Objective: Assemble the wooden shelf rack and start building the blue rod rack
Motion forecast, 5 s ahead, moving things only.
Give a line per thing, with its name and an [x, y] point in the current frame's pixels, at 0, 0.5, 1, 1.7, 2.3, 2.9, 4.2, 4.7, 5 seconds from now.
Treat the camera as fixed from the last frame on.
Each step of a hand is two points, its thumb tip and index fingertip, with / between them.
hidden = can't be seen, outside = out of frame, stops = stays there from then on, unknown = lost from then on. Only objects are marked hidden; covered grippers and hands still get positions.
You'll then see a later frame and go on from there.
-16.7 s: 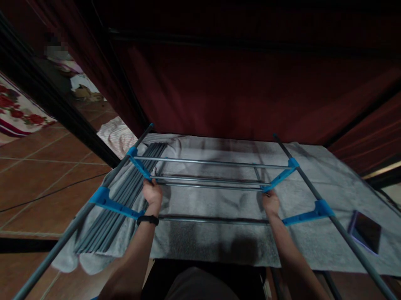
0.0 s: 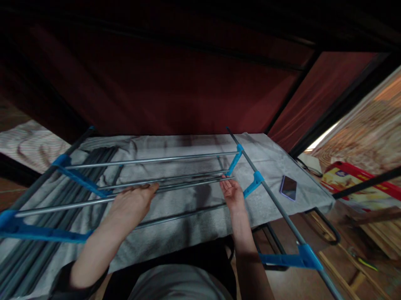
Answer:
grey metal rod: [154, 190] [171, 197] [165, 194] [171, 184] [169, 193] [177, 198] [173, 199] [165, 201] [169, 198]
left hand: [153, 195]/[160, 189] [175, 200]/[177, 197] [171, 196]/[172, 195] [174, 185]/[174, 183] [173, 196]/[175, 194] [174, 202]/[178, 199] [169, 206]/[174, 196] [152, 204]/[157, 202] [152, 204]/[155, 201]
right hand: [230, 180]/[229, 178] [227, 185]/[228, 184] [223, 177]/[223, 176] [224, 165]/[224, 164] [222, 181]/[223, 181] [189, 196]/[188, 192] [181, 200]/[175, 201] [211, 196]/[209, 187] [225, 193]/[234, 188]

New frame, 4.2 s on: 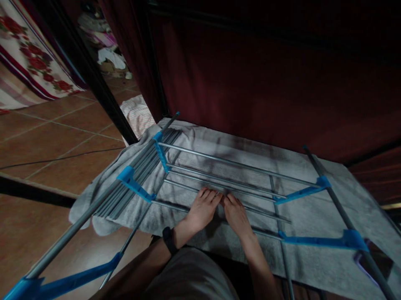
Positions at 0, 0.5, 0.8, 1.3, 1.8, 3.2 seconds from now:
grey metal rod: [220, 198] [211, 196] [214, 195] [216, 197] stops
left hand: [216, 204]/[223, 197] [201, 194]/[204, 193] [201, 194]/[202, 191] [203, 198]/[204, 195] [201, 198]/[202, 196] [192, 195]/[196, 194]
right hand: [226, 203]/[219, 200] [256, 214]/[256, 202] [274, 219]/[285, 218] [278, 214]/[279, 214] [277, 213]/[279, 214] [281, 215]/[278, 217]

